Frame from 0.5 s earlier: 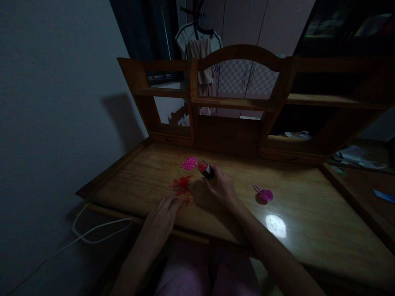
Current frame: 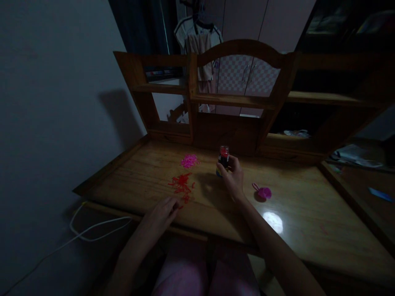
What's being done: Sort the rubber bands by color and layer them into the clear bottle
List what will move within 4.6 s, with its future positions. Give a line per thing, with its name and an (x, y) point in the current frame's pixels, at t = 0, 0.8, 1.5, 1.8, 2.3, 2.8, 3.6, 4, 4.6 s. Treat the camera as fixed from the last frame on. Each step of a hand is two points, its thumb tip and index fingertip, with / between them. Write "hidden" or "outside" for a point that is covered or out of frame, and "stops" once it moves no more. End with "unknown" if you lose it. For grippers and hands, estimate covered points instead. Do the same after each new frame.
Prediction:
clear bottle: (223, 161) (216, 163) (211, 167) (211, 168) (210, 168) (210, 167) (210, 169) (206, 171) (204, 175)
small bunch of red rubber bands: hidden hidden hidden hidden hidden hidden (181, 191) (175, 175) (192, 173)
right hand: (221, 164)/(226, 156) (214, 169)/(217, 159) (209, 173)/(211, 161) (209, 174)/(210, 162) (208, 175)/(210, 163) (208, 175)/(210, 163) (208, 176)/(208, 164) (207, 179)/(204, 165) (206, 183)/(200, 169)

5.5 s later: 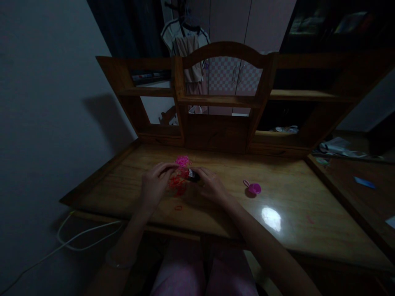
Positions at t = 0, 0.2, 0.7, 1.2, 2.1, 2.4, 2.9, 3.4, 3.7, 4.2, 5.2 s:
clump of red rubber bands: hidden hidden (180, 188) (181, 190) (169, 174) (178, 174) (180, 175) (183, 175) (182, 176) (186, 172) (184, 170)
left hand: (175, 169)/(178, 168) (164, 169)/(166, 168) (172, 185)/(180, 177) (179, 194)/(188, 188) (170, 175)/(171, 173) (177, 172)/(177, 169) (180, 173)/(178, 170) (177, 174)/(183, 175) (179, 174)/(180, 174) (183, 175)/(186, 168) (178, 168)/(182, 166)

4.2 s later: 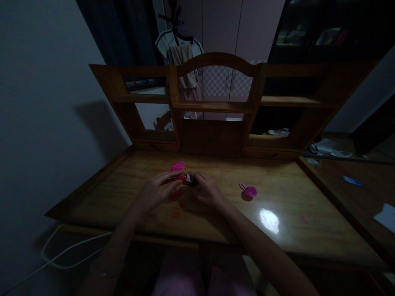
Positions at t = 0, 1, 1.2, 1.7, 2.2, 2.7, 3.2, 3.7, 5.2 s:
clump of red rubber bands: (183, 178) (181, 176) (182, 176) (182, 176) (182, 177) (189, 169) (192, 170) hidden hidden
left hand: (180, 181)/(183, 173) (174, 174)/(179, 172) (177, 176)/(180, 174) (175, 176)/(182, 173) (175, 176)/(181, 172) (162, 173)/(161, 167) (168, 186)/(175, 178) (184, 189)/(191, 180) (182, 186)/(187, 188)
right hand: (193, 189)/(188, 175) (190, 189)/(187, 174) (190, 190)/(186, 173) (190, 189)/(187, 173) (189, 190)/(186, 174) (190, 184)/(193, 170) (191, 184)/(194, 172) (190, 188)/(188, 176) (186, 193)/(184, 180)

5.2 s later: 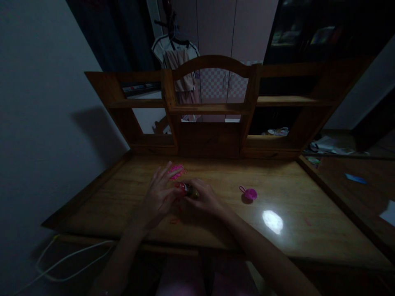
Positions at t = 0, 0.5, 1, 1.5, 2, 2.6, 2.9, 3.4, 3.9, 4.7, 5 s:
clear bottle: (188, 190) (188, 190) (188, 187) (188, 188) (189, 187) (196, 177) (199, 176) (199, 177) (197, 179) (194, 180) (185, 187)
small bunch of red rubber bands: hidden hidden hidden hidden hidden hidden hidden hidden hidden (171, 199) (164, 192)
left hand: (179, 191)/(184, 193) (178, 187)/(186, 185) unknown
right hand: (184, 198)/(182, 185) (185, 198)/(182, 183) (186, 196)/(182, 181) (189, 196)/(183, 183) (187, 195)/(183, 182) (198, 178)/(195, 168) (201, 173)/(196, 169) (201, 172)/(197, 170) (198, 175)/(195, 172) (191, 183)/(191, 176) (191, 193)/(182, 182)

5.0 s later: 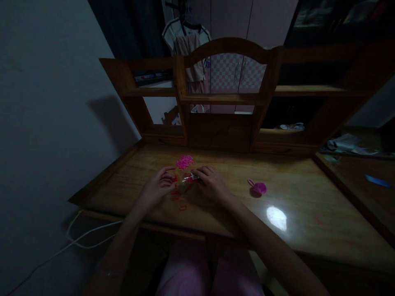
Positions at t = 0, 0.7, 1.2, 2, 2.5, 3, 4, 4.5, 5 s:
clear bottle: (194, 177) (194, 177) (197, 176) (208, 168) (209, 168) (208, 169) stops
small bunch of red rubber bands: (174, 179) (184, 176) (190, 176) hidden hidden hidden hidden hidden hidden
left hand: (178, 184)/(176, 170) (187, 179)/(180, 173) (186, 176)/(188, 175) (189, 181)/(198, 175) (187, 179)/(191, 183) (179, 185)/(187, 187) (174, 200)/(191, 189) unknown
right hand: (200, 182)/(191, 171) (199, 184)/(190, 171) (199, 184)/(192, 170) (205, 172)/(206, 161) (205, 172)/(206, 161) (205, 173)/(206, 162) stops

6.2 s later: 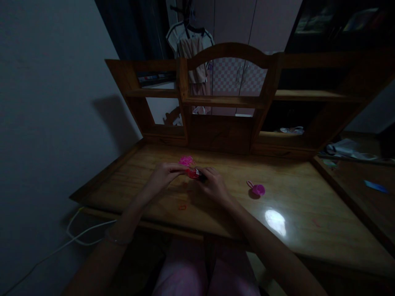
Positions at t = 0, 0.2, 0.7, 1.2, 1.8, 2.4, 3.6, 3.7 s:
left hand: (186, 172)/(190, 170) (185, 173)/(193, 170) (186, 172)/(191, 168) (188, 171)/(192, 169) (185, 166)/(184, 167) (179, 168)/(190, 168) (189, 193)/(192, 190) (189, 194)/(193, 192)
right hand: (198, 181)/(195, 169) (198, 181)/(195, 168) (196, 182)/(194, 168) (197, 181)/(194, 168) (197, 182)/(194, 167) (197, 182)/(195, 168) (200, 175)/(202, 162) (200, 174)/(202, 161)

